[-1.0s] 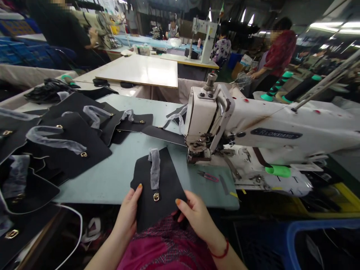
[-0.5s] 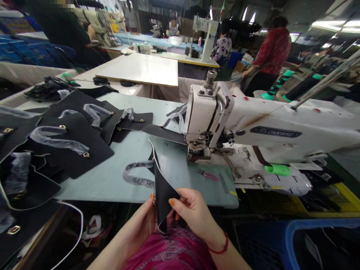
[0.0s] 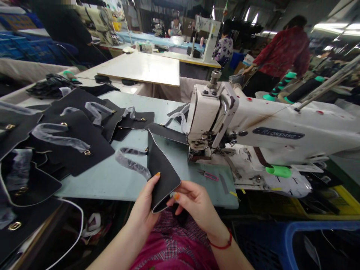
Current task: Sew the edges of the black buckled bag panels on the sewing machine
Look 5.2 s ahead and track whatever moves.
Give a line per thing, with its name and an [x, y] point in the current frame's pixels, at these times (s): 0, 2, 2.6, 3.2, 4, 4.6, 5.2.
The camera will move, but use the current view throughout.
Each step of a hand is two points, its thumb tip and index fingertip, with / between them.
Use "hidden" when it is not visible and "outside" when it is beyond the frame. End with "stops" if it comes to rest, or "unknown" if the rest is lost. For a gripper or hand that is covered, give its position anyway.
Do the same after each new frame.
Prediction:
black buckled bag panel with wrapped handle: [161, 174] [179, 200] [161, 264] [174, 218] [171, 212] [171, 210] [160, 206]
left hand: [161, 177]/[164, 177] [162, 207]/[163, 195] [157, 249]/outside unknown
right hand: [175, 196]/[168, 189] [177, 213]/[173, 220] [177, 254]/[198, 245] [227, 194]/[207, 191] [189, 197]/[182, 200] [182, 200]/[175, 201] [169, 194]/[160, 193]

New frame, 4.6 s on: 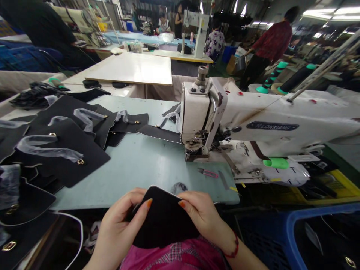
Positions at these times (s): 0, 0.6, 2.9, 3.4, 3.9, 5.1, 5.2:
black buckled bag panel with wrapped handle: [164, 219] [151, 218] [119, 203] [119, 203] [159, 165] [182, 130] [181, 131]
right hand: [180, 203]/[174, 204] [166, 199]/[157, 198] unknown

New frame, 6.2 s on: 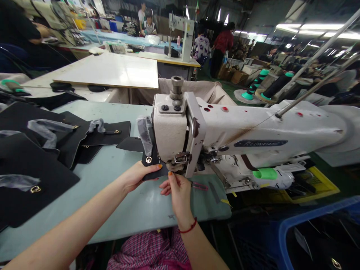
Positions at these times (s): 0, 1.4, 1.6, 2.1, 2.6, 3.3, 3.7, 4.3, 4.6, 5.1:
black buckled bag panel with wrapped handle: [153, 157] [127, 174] [127, 185] [140, 193] [140, 193] [140, 193] [140, 193] [141, 194] [111, 198] [138, 196]
black buckled bag panel with wrapped handle: [129, 144] [129, 144] [129, 144] [129, 144] [129, 144] [110, 138] hidden hidden hidden hidden
pink thread snips: [200, 187] [200, 187] [200, 187] [195, 191] [188, 198] [166, 177] [191, 184] [199, 187] stops
left hand: [162, 166]/[162, 164] [164, 181]/[162, 175] [169, 182]/[171, 179] [123, 167]/[133, 162] [160, 144]/[160, 151] [144, 136]/[144, 147] unknown
right hand: [171, 172]/[162, 185] [173, 170]/[174, 189] [175, 172]/[179, 190] [195, 186]/[196, 182] [182, 199]/[184, 193] [165, 179]/[166, 185] [195, 189]/[194, 184] [174, 182]/[171, 182] [172, 183]/[167, 191] [174, 183]/[170, 191]

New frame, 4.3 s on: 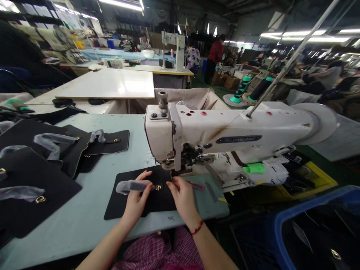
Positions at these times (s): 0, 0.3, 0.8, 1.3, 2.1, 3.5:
black buckled bag panel with wrapped handle: [141, 194] [114, 196] [138, 195] [133, 193] [134, 189] [131, 192]
left hand: [149, 186]/[152, 184] [148, 200]/[151, 200] [153, 198]/[150, 188] [152, 195]/[148, 190] [150, 187]/[150, 179] [149, 185]/[150, 177]
right hand: [171, 182]/[169, 183] [169, 182]/[166, 191] [171, 183]/[168, 191] [171, 180]/[170, 190] [172, 195]/[171, 205] [171, 195]/[169, 206]

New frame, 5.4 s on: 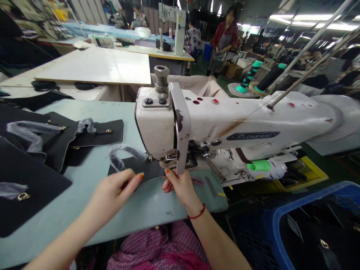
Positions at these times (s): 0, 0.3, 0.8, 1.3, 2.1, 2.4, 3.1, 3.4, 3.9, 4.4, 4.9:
black buckled bag panel with wrapped handle: [141, 169] [133, 174] [130, 174] [129, 173] [134, 197] [138, 205] [131, 215] [133, 217] [134, 220] [156, 222] [164, 206]
left hand: [147, 186]/[136, 200] [161, 178]/[168, 180] [163, 169]/[157, 184] [162, 163]/[158, 177] [164, 172]/[168, 185] [153, 171]/[155, 169] [167, 167]/[171, 161] [165, 168]/[172, 161] [167, 167]/[174, 159] [168, 167]/[170, 163] [141, 167]/[142, 158]
right hand: [167, 168]/[163, 180] [166, 169]/[165, 181] [167, 170]/[166, 180] [167, 184]/[166, 193] [174, 182]/[171, 184] [169, 176]/[161, 175] [159, 173]/[159, 186] [159, 173]/[159, 186] [160, 173]/[159, 186] [164, 174]/[167, 185] [168, 184]/[178, 193]

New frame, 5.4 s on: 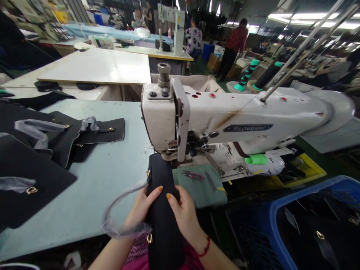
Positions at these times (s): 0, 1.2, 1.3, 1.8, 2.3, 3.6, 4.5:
black buckled bag panel with wrapped handle: [164, 214] [165, 206] [164, 202] [162, 190] [160, 186] [156, 180] [146, 173]
left hand: [161, 185]/[162, 178] [162, 180]/[159, 177] [161, 176]/[159, 174] [161, 165]/[159, 163] [161, 161]/[159, 157] [161, 158]/[160, 151] [161, 154]/[161, 149]
right hand: [170, 194]/[168, 191] [172, 184]/[175, 195] [171, 180]/[174, 191] [169, 169]/[169, 179] [168, 169]/[172, 181] [167, 168]/[171, 181] [167, 164]/[163, 176]

